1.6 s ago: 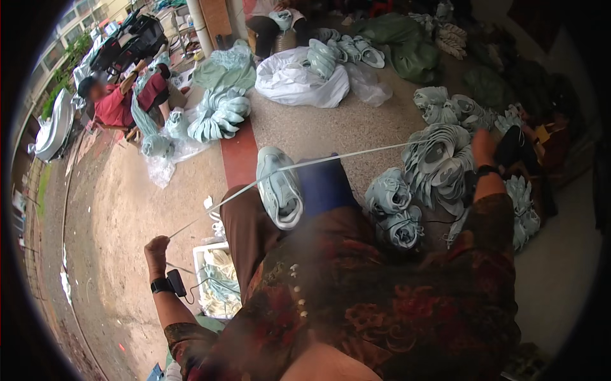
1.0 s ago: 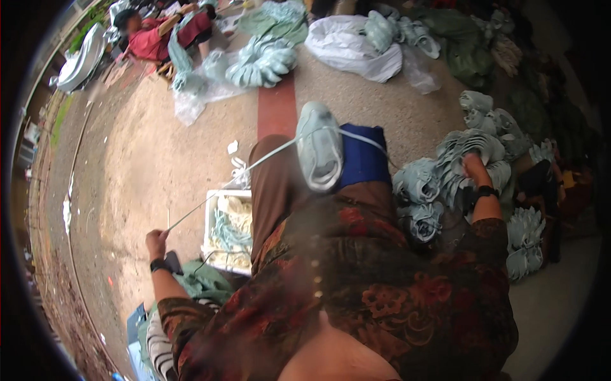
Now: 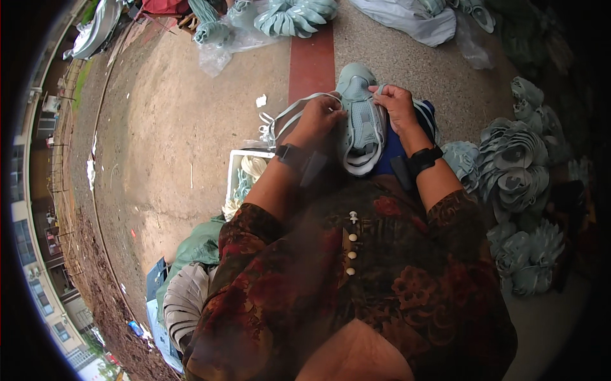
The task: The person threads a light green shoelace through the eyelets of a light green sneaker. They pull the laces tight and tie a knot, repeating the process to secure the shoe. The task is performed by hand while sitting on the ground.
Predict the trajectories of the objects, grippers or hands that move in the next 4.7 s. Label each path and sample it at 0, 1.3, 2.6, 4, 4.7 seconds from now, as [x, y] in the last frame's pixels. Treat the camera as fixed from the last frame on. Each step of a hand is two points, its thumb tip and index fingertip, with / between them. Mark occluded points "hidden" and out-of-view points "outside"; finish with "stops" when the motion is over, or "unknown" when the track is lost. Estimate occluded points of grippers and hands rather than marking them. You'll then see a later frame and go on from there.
light green shoelace: [344, 97] [364, 97] [364, 101] [351, 98] [372, 95]
left hand: [344, 114]/[339, 111] [367, 105]/[362, 106] [361, 119]/[359, 120] [343, 98]/[338, 95] [349, 103]/[340, 105]
right hand: [374, 96]/[378, 99] [377, 104]/[372, 101] [378, 105]/[377, 105] [354, 107]/[353, 103] [348, 102]/[348, 101]

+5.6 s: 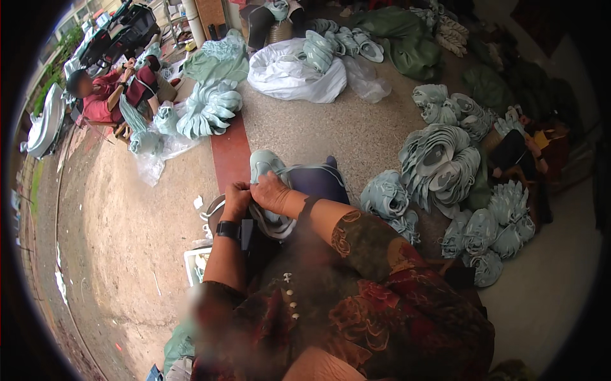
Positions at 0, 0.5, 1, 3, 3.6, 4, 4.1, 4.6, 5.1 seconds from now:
light green shoelace: [277, 174] [276, 173] [269, 187] [272, 185] [269, 188] [271, 189] [269, 186] [271, 183] [307, 161]
left hand: [257, 187]/[257, 189] [263, 190]/[258, 188] [289, 230]/[288, 228] unknown
right hand: [257, 194]/[260, 193] [337, 116]/[337, 121] [294, 178]/[289, 176] [306, 190]/[309, 195] [305, 194]/[311, 199] [305, 190]/[308, 196] [297, 185]/[298, 189] [277, 178]/[280, 185] [453, 48]/[437, 37]

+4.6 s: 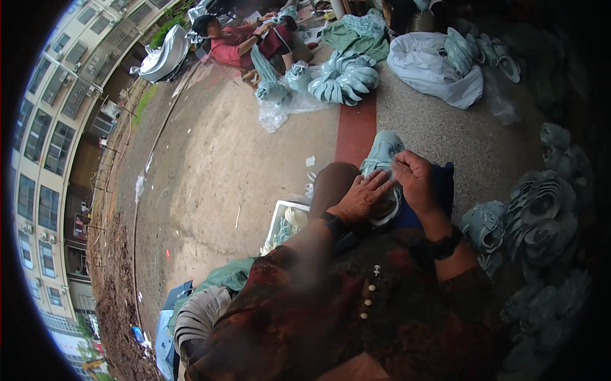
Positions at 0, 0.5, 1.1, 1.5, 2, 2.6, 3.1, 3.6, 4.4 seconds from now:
light green shoelace: [390, 164] [435, 149] [446, 148] [447, 148] [426, 146] [395, 201] [390, 195] [394, 189] [388, 208]
left hand: [381, 201]/[394, 181] [387, 196]/[398, 177] [380, 161]/[380, 159] [382, 158]/[383, 155] [361, 147]/[362, 147] [402, 191]/[396, 192] [400, 197]/[394, 196] [401, 197]/[393, 197] [390, 265]/[383, 261]

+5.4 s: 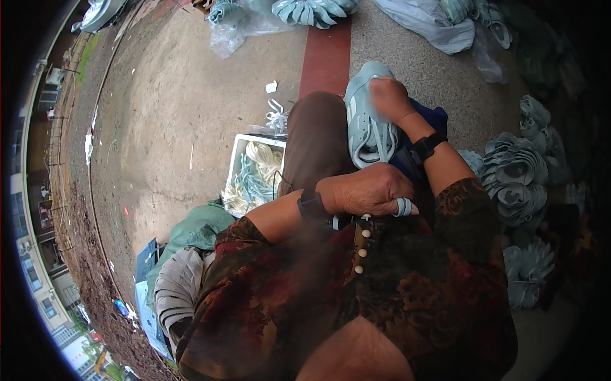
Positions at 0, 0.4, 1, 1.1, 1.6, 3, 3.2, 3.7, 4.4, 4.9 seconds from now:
light green shoelace: [379, 145] [385, 159] [390, 146] [390, 147] [391, 146] [370, 105] stops
left hand: [413, 212]/[395, 203] [416, 225]/[389, 219] [424, 222]/[400, 210] [423, 224]/[399, 211] [420, 225]/[400, 213] [208, 159]/[218, 168] [251, 150]/[246, 159] [306, 107]/[308, 106] [189, 185]/[183, 189] [351, 120]/[348, 125]
right hand: [375, 94]/[373, 92] [371, 99]/[364, 91] [398, 101]/[396, 99] [398, 103]/[396, 101] [402, 104]/[401, 103] [466, 151]/[462, 157] [456, 163]/[459, 162] [434, 118]/[432, 119] [517, 209]/[519, 211] [398, 109]/[402, 112]

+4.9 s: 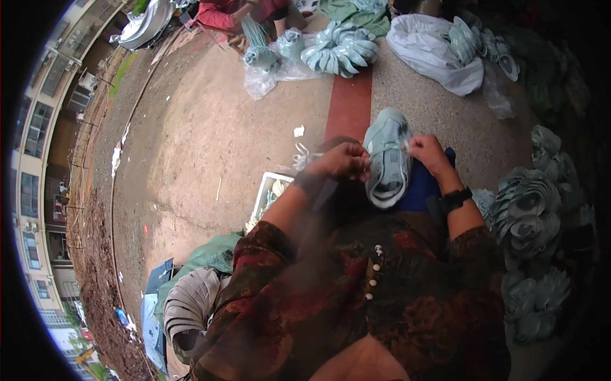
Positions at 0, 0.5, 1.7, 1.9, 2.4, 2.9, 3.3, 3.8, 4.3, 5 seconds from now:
light green shoelace: [387, 150] [391, 144] [400, 143] [407, 138] [401, 139] [406, 138] [408, 140] [409, 138] [409, 148] [411, 149]
left hand: [367, 162]/[365, 166] [377, 150]/[372, 149] [373, 141]/[373, 145] [373, 141]/[374, 143] [379, 147]/[372, 149] [373, 150]/[371, 150] [372, 150]/[371, 148] [364, 149]/[361, 147] [389, 151]/[389, 149] [391, 152]/[388, 152]
right hand: [409, 151]/[413, 153] [405, 146]/[407, 150] [397, 143]/[403, 146] [395, 152]/[401, 150] [399, 152]/[400, 152] [402, 150]/[402, 150] [376, 148]/[376, 147] [370, 151]/[368, 151] [427, 147]/[425, 153] [433, 151]/[432, 157]

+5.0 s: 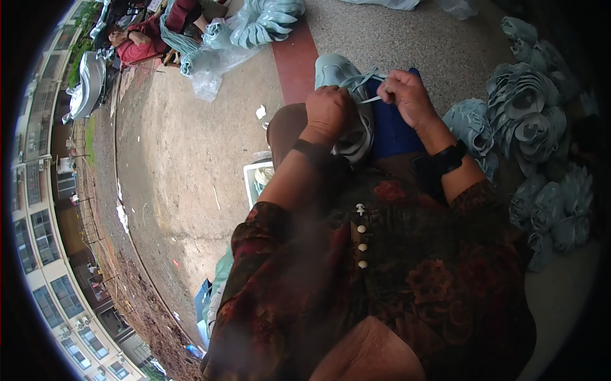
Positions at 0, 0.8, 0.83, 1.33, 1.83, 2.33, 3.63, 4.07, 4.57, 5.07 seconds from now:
light green shoelace: [364, 89] [341, 93] [341, 93] [344, 91] [343, 90] [347, 93] [341, 101] [337, 97] [343, 99] [340, 94]
left hand: [345, 100]/[341, 102] [312, 113]/[311, 102] [322, 110]/[321, 97] [329, 96]/[328, 94] [333, 90]/[333, 91] [332, 84]/[335, 91] [296, 115]/[290, 113] [331, 99]/[328, 100] [341, 113]/[329, 107] [288, 116]/[288, 115]
right hand: [390, 82]/[391, 90] [369, 89]/[362, 79] [360, 90]/[353, 82] [358, 83]/[358, 81] [360, 73]/[362, 74] [361, 81]/[355, 79] [396, 85]/[395, 79] [349, 97]/[343, 88] [355, 101]/[357, 94] [386, 83]/[389, 84]

